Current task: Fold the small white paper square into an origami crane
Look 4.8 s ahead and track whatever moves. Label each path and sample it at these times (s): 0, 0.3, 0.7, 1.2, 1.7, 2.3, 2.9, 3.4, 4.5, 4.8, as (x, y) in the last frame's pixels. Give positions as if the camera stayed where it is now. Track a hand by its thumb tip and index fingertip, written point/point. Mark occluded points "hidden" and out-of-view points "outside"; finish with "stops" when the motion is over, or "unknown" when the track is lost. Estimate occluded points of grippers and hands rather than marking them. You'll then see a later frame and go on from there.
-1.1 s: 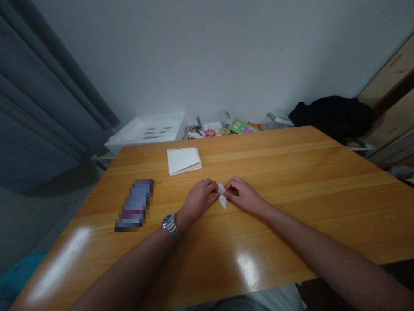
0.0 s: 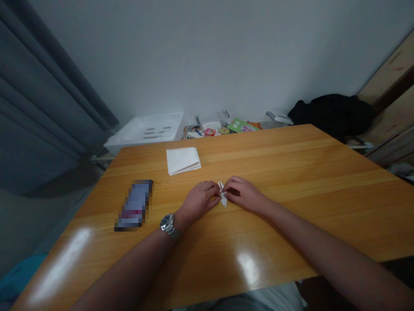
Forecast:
left hand: (222, 198)/(221, 197) (222, 197)/(221, 196) (222, 198)/(220, 197) (218, 201)/(223, 198) (218, 202)/(223, 197) (220, 203)/(224, 198) (220, 198)/(223, 197) (218, 192)/(220, 189) (218, 186)/(218, 184) (221, 188)/(219, 184)
right hand: (226, 194)/(225, 194) (226, 195)/(223, 197) (228, 198)/(222, 200) (229, 199)/(222, 199) (230, 201)/(220, 198) (233, 201)/(222, 198) (225, 193)/(225, 195) (224, 196)/(226, 185) (224, 195)/(225, 195) (225, 194)/(224, 195)

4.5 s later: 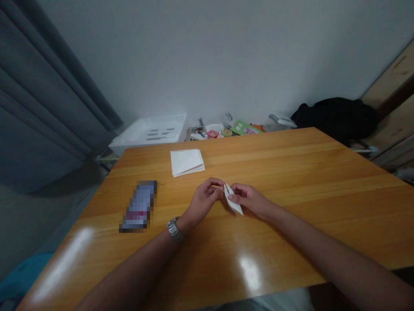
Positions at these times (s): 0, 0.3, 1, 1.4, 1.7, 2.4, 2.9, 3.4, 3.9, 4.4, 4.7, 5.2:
left hand: (224, 189)/(223, 186) (226, 191)/(224, 186) (226, 191)/(222, 188) (225, 191)/(224, 191) (226, 195)/(227, 194) (226, 192)/(223, 186) (227, 194)/(223, 190) (228, 196)/(224, 192) stops
right hand: (229, 197)/(229, 197) (230, 197)/(229, 198) (230, 197)/(229, 193) (231, 197)/(232, 193) (236, 190)/(232, 199) (232, 194)/(234, 196) (231, 198)/(233, 199) (230, 199)/(232, 200) (231, 198)/(233, 201) (230, 196)/(232, 198) stops

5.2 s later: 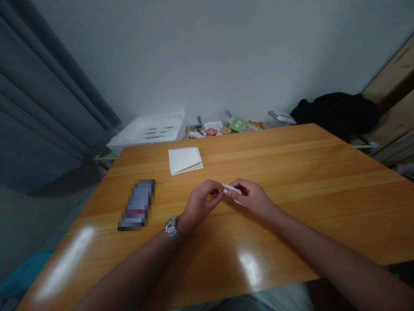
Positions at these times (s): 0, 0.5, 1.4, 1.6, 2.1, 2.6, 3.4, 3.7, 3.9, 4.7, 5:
left hand: (222, 193)/(223, 191) (223, 191)/(222, 191) (225, 191)/(222, 190) (226, 191)/(221, 190) (229, 191)/(225, 193) (228, 192)/(224, 193) (222, 187)/(219, 189) (220, 184)/(216, 189) (220, 185)/(217, 190) (219, 184)/(217, 190) (222, 186)/(218, 191)

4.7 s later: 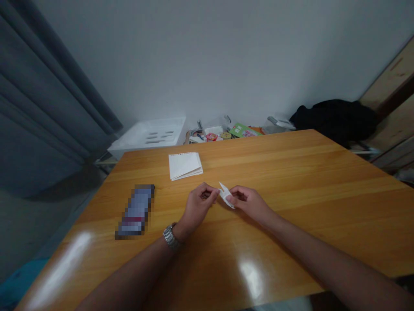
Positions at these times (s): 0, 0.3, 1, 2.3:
small white origami crane: (226, 196) (227, 197) (231, 189) (225, 194)
left hand: (219, 190)/(217, 196) (222, 192)/(218, 198) (227, 197)/(224, 195) (225, 196)/(219, 200)

